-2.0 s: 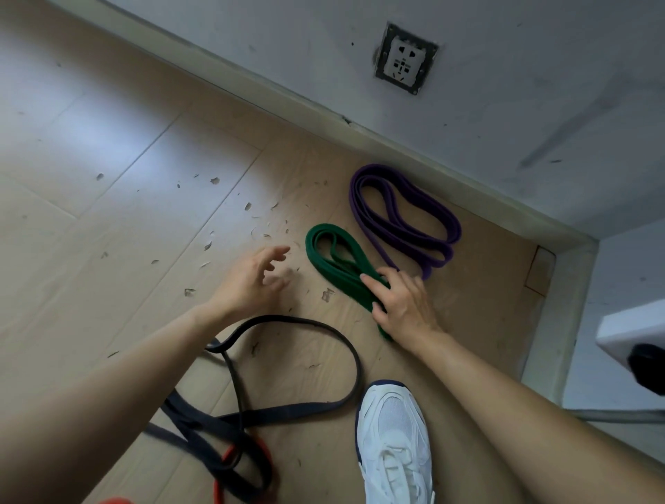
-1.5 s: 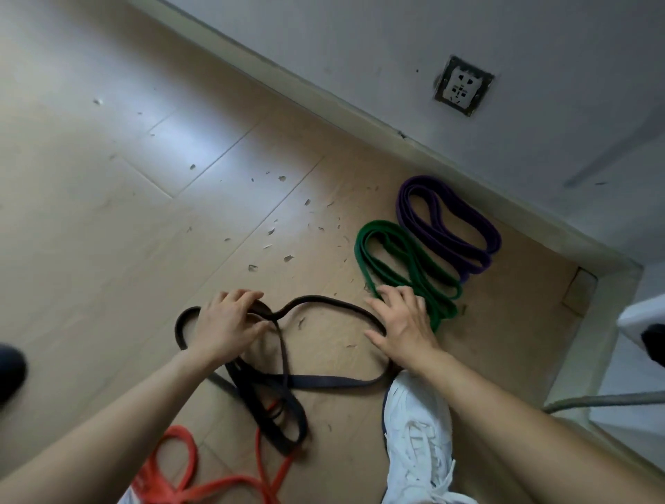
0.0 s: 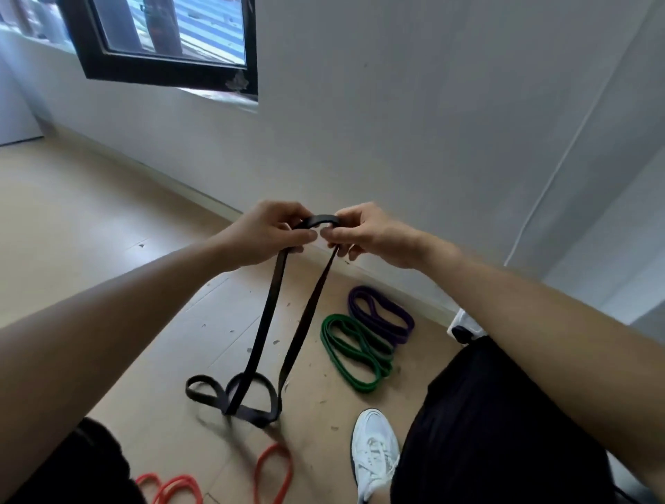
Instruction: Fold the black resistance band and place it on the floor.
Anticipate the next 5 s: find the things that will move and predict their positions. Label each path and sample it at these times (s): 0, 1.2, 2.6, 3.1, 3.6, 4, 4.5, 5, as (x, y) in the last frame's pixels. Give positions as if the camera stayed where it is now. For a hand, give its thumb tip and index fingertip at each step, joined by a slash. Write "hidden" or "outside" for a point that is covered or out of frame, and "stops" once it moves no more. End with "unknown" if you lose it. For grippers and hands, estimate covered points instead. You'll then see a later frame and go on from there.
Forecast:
black resistance band: (268, 317) (278, 297) (231, 216) (240, 237) (278, 208) (274, 155) (246, 274) (289, 209)
left hand: (314, 236)/(316, 230) (290, 207)/(288, 183) (255, 163)/(260, 159) (275, 179)/(282, 170) (278, 240)/(276, 236) (266, 174)/(272, 169) (281, 195)/(289, 181) (266, 265)/(268, 259)
right hand: (324, 235)/(326, 240) (293, 196)/(291, 186) (358, 217)/(350, 213) (293, 190)/(287, 181) (355, 139)/(347, 132) (370, 185)/(363, 174) (293, 200)/(291, 195) (346, 148)/(343, 144)

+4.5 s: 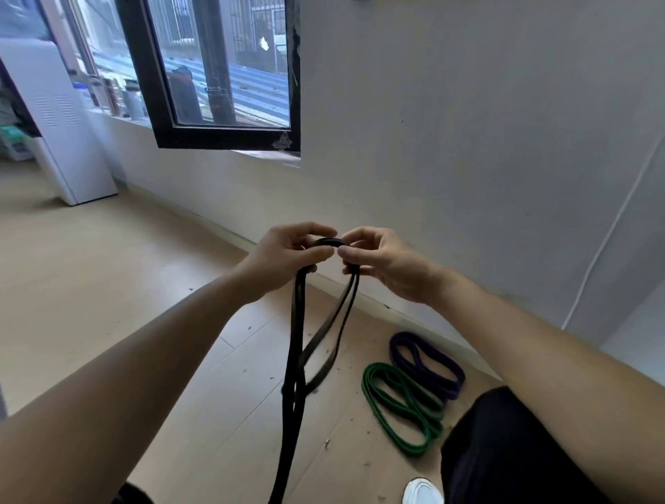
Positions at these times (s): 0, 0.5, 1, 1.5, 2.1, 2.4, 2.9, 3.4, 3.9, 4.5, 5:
black resistance band: (298, 333) (337, 265) (345, 243) (314, 321) (331, 232) (342, 244) (359, 302) (364, 296) (366, 302) (367, 297) (343, 264)
left hand: (329, 251)/(336, 236) (312, 318)/(315, 312) (310, 239)/(313, 241) (333, 247)/(337, 242) (322, 250)/(324, 239) (336, 262)/(337, 246) (381, 301)/(378, 281) (373, 313)/(375, 297) (381, 305)/(387, 294) (378, 305)/(381, 297) (346, 277)/(348, 276)
right hand: (340, 255)/(337, 249) (390, 203)/(388, 200) (391, 293)/(388, 288) (341, 257)/(336, 250) (334, 242)/(333, 236) (345, 253)/(343, 244) (367, 235)/(362, 217) (414, 216)/(407, 208) (422, 202)/(415, 191) (441, 194)/(436, 183) (448, 225)/(437, 209)

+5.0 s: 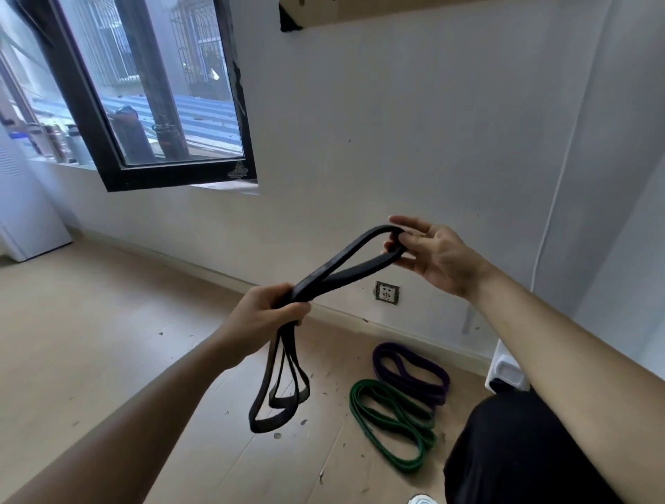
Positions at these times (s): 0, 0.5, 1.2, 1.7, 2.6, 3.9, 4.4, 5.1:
black resistance band: (303, 293) (305, 283) (314, 301) (320, 304) (317, 318) (296, 277) (301, 311) (312, 279)
left hand: (307, 306)/(310, 305) (307, 296)/(317, 291) (310, 319)/(317, 309) (324, 339)/(323, 324) (315, 302)/(328, 299) (299, 292)/(300, 275) (305, 279)/(303, 267) (326, 282)/(305, 253)
right hand: (400, 240)/(388, 225) (340, 309)/(328, 277) (323, 302)/(327, 299) (333, 296)/(335, 295) (350, 270)/(345, 272) (312, 282)/(308, 279) (326, 241)/(322, 244) (325, 235)/(326, 229)

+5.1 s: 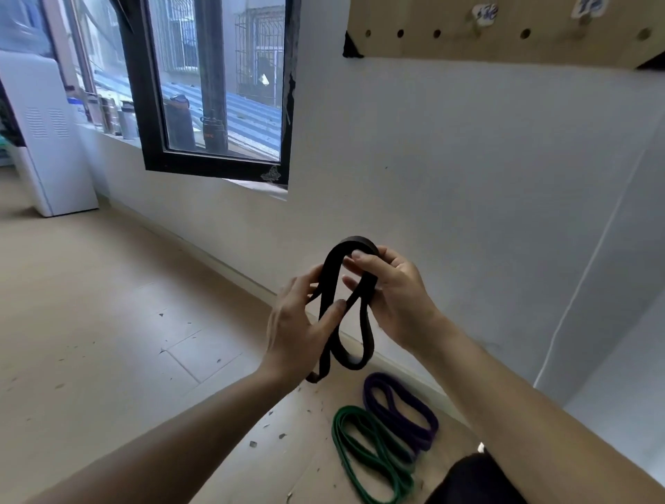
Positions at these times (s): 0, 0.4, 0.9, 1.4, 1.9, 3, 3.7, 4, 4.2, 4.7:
black resistance band: (330, 296) (333, 306) (334, 309) (296, 348) (282, 376) (331, 476) (334, 477) (342, 471) (340, 474) (334, 498)
left hand: (343, 302)/(328, 269) (377, 330)/(328, 275) (344, 316)/(338, 295) (309, 356)/(315, 338) (282, 392)/(289, 369) (320, 490)/(326, 479) (324, 493)/(331, 471) (334, 483)/(341, 461) (327, 497)/(339, 453) outside
right hand: (352, 257)/(354, 251) (356, 253)/(354, 250) (362, 261)/(357, 259) (328, 360)/(317, 300) (323, 370)/(319, 357) outside/(355, 503) outside/(367, 501) outside outside/(373, 502) outside

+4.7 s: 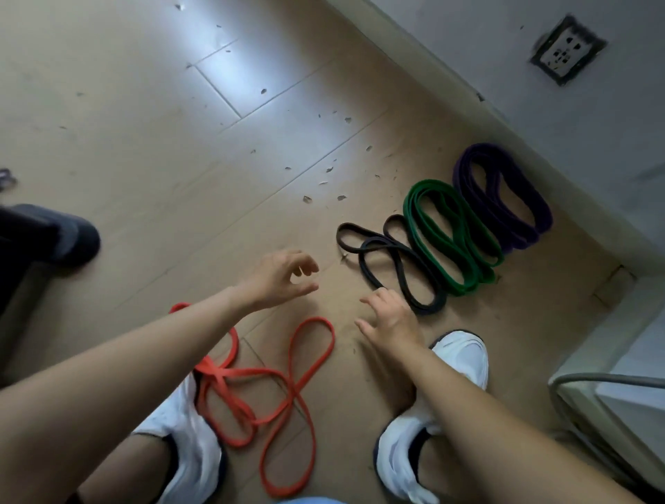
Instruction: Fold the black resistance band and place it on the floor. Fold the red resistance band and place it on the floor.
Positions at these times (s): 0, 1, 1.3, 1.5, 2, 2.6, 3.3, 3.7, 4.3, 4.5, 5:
red resistance band: (260, 390) (286, 368) (278, 358) (284, 346) (354, 256) (475, 134) (414, 155) (459, 125) (444, 105) (397, 77) (275, 46)
left hand: (317, 286)/(314, 274) (278, 321)/(271, 320) (301, 298)/(305, 284) (307, 269)/(316, 257) unknown
right hand: (358, 325)/(363, 302) (391, 332)/(383, 317) (324, 319)/(316, 290) (306, 307)/(296, 282) (419, 56)/(384, 50) unknown

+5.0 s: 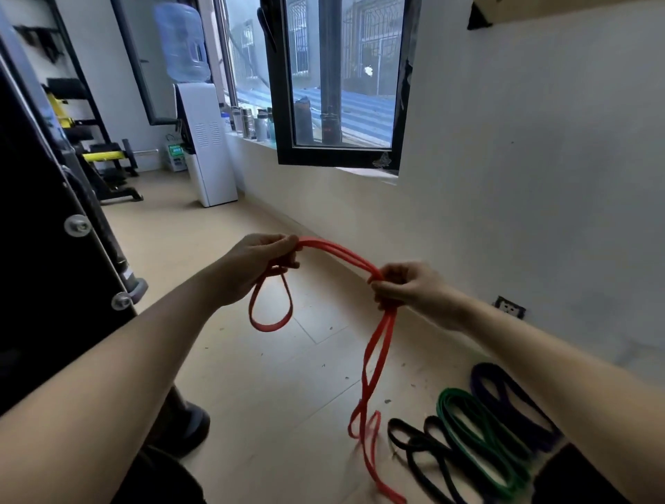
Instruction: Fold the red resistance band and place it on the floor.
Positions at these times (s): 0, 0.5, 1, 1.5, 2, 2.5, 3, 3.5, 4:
red resistance band: (382, 327) (390, 356) (402, 334) (416, 323) (401, 338) (386, 346) (414, 334) (392, 283) (395, 258)
left hand: (297, 241)/(304, 256) (357, 275)/(355, 290) (312, 255)/(315, 269) (335, 278)/(346, 279) (356, 277)/(364, 279) (356, 265)/(361, 262) (369, 292)/(370, 298) (357, 248)/(358, 253) (372, 264)/(377, 265)
right hand: (376, 287)/(370, 287) (363, 289)/(357, 288) (384, 294)/(379, 294) (392, 280)/(382, 280) (390, 288)/(385, 299) (373, 312)/(370, 311) (389, 294)/(383, 288) (408, 314)/(403, 312) (415, 274)/(408, 274)

